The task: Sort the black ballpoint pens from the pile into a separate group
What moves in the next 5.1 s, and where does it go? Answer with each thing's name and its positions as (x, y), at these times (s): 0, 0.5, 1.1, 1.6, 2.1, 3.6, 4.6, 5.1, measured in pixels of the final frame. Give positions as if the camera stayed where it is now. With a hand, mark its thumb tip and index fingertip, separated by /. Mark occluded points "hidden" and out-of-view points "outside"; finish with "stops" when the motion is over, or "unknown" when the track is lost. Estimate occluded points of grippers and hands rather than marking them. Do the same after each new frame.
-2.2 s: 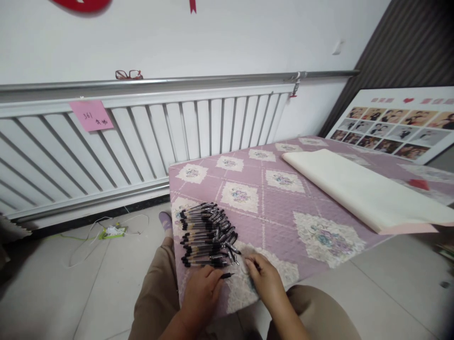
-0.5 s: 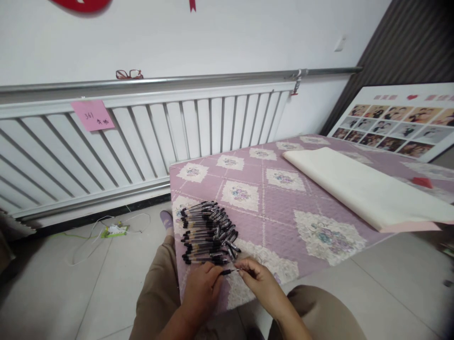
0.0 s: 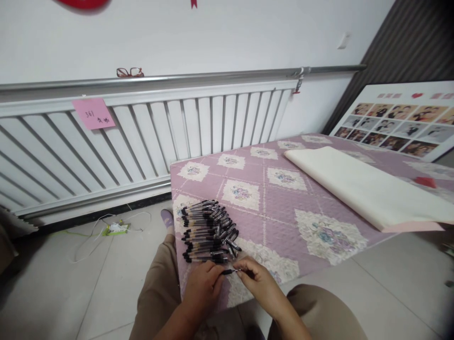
right hand: (239, 270)/(233, 268) (238, 272)/(234, 270) (238, 273)/(233, 272) (233, 271)/(233, 276) (233, 267)/(232, 275) (232, 269)/(233, 277) (237, 253)/(234, 254) (234, 254)/(229, 248)

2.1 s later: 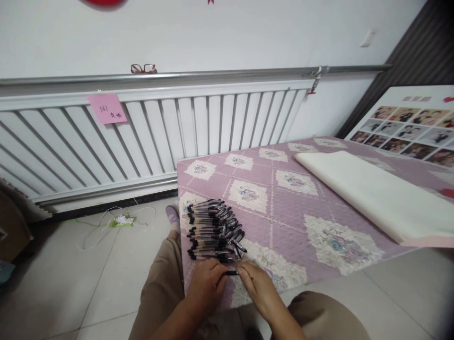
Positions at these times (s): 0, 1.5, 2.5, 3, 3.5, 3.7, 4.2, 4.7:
clear pen cap with black clip: hidden hidden (238, 254) (238, 253) (253, 255) (251, 259) (240, 269) (246, 266)
right hand: (238, 268)/(236, 276) (237, 270)/(238, 278) (242, 255)/(239, 255) (239, 255)/(234, 249) (250, 254)/(253, 245) (245, 260)/(248, 251) (235, 270)/(232, 265) (240, 266)/(238, 262)

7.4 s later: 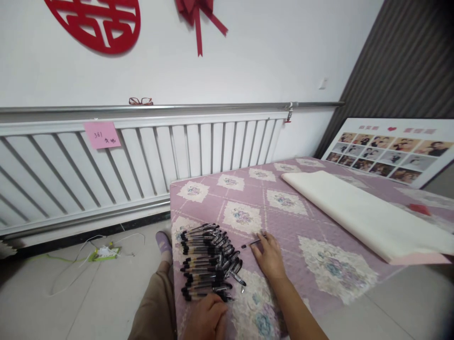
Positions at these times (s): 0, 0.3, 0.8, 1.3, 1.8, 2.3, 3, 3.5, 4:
black ballpoint pen: hidden (206, 298) (207, 297) (220, 307) (221, 312) (217, 314) (214, 310) stops
left hand: (219, 315)/(228, 310) (218, 315)/(229, 311) (211, 309)/(221, 299) (215, 309)/(222, 303) (216, 313)/(222, 310) (213, 315)/(219, 313) (210, 312)/(216, 308) stops
right hand: (254, 244)/(256, 235) (256, 260)/(254, 259) (241, 283)/(240, 286) (241, 290)/(236, 288) (240, 293)/(236, 291) (230, 302)/(228, 304) (238, 300)/(233, 295) (229, 302)/(229, 305) (225, 306)/(227, 307)

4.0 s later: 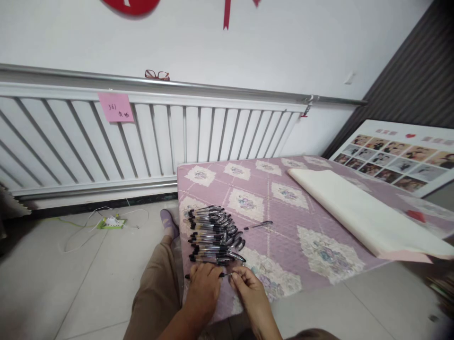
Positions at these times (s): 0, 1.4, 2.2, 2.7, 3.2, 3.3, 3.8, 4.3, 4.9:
right hand: (232, 272)/(232, 273) (227, 277)/(226, 284) (226, 272)/(227, 286) (227, 273)/(227, 285) (234, 270)/(231, 275) (236, 269)/(232, 272) (233, 268)/(238, 282) (233, 269)/(238, 282) (235, 269)/(234, 274)

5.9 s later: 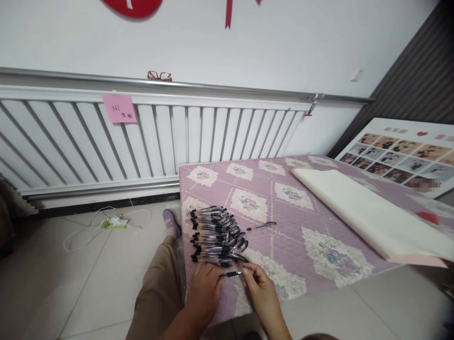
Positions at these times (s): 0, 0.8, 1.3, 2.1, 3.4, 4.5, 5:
black ballpoint pen: (227, 275) (227, 274) (227, 277) (227, 278) (274, 243) (265, 230) (261, 231)
clear pen cap with black clip: (242, 258) (249, 256) (254, 275) (239, 278) (292, 245) (279, 228) hidden
right hand: (243, 266)/(241, 266) (246, 257)/(243, 253) (255, 272)/(253, 270) (236, 274)/(235, 271) (287, 240)/(291, 240) (276, 225)/(277, 224) (259, 230)/(261, 221)

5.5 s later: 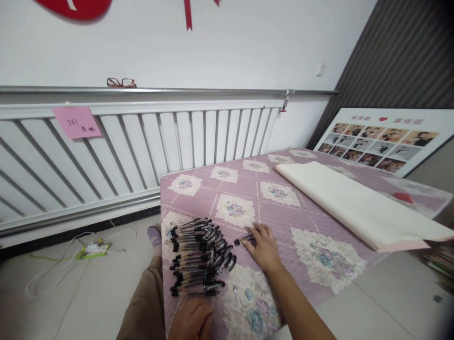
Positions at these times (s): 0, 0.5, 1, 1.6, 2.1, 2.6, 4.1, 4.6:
black ballpoint pen: (195, 291) (195, 291) (195, 291) (206, 298) (208, 305) stops
left hand: (206, 315)/(213, 312) (206, 314)/(213, 311) (203, 313)/(211, 302) (198, 312)/(207, 297) (203, 310)/(209, 302) (202, 310)/(210, 306) (199, 309)/(209, 300) (201, 310)/(209, 301)
right hand: (244, 240)/(247, 228) (246, 237)/(253, 225) (252, 250)/(252, 244) (237, 290)/(232, 286) (237, 291)/(227, 285) (238, 290)/(234, 290) (216, 300)/(218, 303) (211, 302)/(214, 305)

